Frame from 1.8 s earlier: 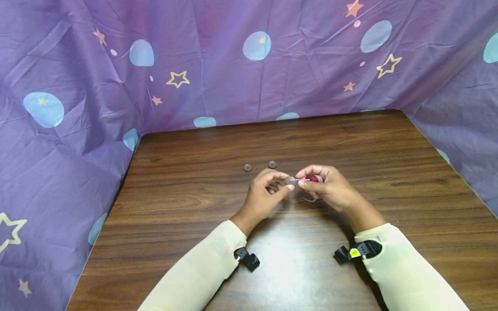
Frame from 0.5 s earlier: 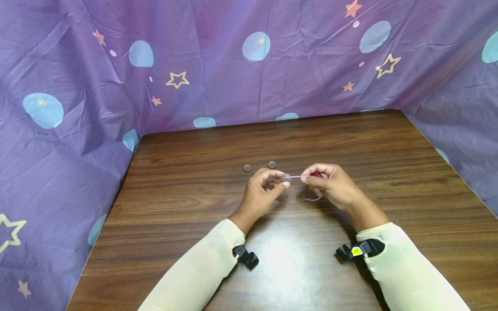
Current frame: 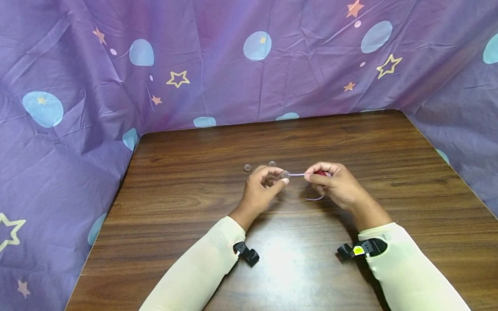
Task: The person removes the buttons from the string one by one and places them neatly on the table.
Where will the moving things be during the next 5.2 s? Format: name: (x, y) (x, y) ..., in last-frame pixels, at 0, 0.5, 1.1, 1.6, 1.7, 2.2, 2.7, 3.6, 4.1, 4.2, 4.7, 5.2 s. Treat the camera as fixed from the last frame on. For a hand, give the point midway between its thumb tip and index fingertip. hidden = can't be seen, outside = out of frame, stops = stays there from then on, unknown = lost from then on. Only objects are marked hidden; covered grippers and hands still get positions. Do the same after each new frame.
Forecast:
brown button: (285, 175) (285, 170) (289, 166) (291, 164) (290, 164) (289, 162) (292, 162) stops
left hand: (290, 176) (291, 170) (295, 166) (296, 165) (295, 165) (294, 162) (298, 163) stops

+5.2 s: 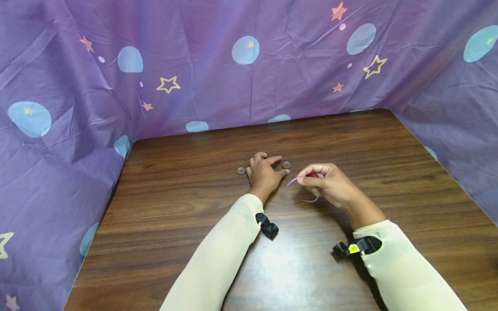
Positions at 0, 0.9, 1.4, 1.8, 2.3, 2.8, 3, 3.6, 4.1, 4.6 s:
lilac string with threaded buttons: (302, 177) (301, 178) (300, 176) (300, 177) (299, 177) (297, 179) (297, 179) (295, 180) (285, 189) (282, 193)
red button: hidden hidden hidden (299, 175) (298, 174) (293, 177) (291, 178) (288, 180) (277, 192) (273, 198)
left hand: (291, 163) (286, 169) (280, 181) (281, 193) (277, 194) (275, 198) stops
right hand: (305, 179) (304, 180) (304, 175) (301, 177) (299, 176) (295, 177) (296, 179) (292, 181) (284, 191) (281, 197)

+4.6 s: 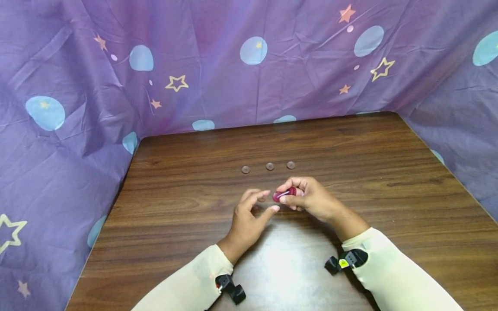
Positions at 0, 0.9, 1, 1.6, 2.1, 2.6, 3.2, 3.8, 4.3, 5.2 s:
lilac string with threaded buttons: (286, 193) (284, 195) (284, 195) (287, 193) (288, 190) (287, 189) (290, 188) (291, 188) (293, 187) (295, 185)
red button: (278, 197) (273, 200) (273, 200) (273, 200) (270, 198) (263, 194) (258, 190) (251, 185) (248, 183) (244, 184)
left hand: (281, 199) (280, 202) (280, 202) (279, 201) (276, 199) (270, 195) (265, 190) (259, 186) (256, 184) (252, 184)
right hand: (285, 196) (284, 199) (284, 199) (289, 198) (292, 193) (293, 191) (293, 190) (293, 192) (292, 190) (293, 186)

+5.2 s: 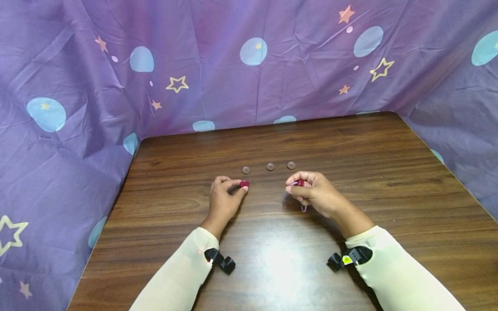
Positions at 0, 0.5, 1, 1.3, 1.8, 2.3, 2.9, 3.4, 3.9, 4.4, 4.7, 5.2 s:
red button: (300, 183) (297, 181) (296, 181) (292, 183) (290, 184) (288, 185) (286, 186) stops
left hand: (252, 184) (253, 184) (254, 186) (255, 187) (255, 187) (255, 187) (254, 187) (253, 186) (252, 183) (261, 181) (274, 187) (284, 189)

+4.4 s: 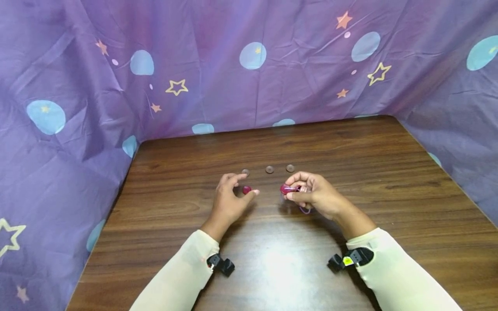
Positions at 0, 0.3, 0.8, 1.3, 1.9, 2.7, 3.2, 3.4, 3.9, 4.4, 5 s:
red button: (285, 189) (284, 191) (284, 191) (283, 190) (282, 192) (274, 187) (268, 185) (267, 183) (268, 182) (268, 184) (269, 186)
left hand: (260, 183) (273, 189) (283, 192) (292, 192) (291, 192) (282, 188) (277, 185) (276, 184) (277, 182) (276, 184) (277, 187)

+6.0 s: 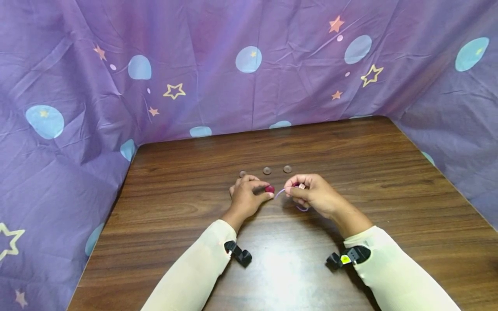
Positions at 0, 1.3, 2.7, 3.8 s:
lilac string with threaded buttons: (290, 187) (291, 187) (294, 190) (314, 189)
right hand: (292, 190) (292, 189) (291, 190) (310, 189)

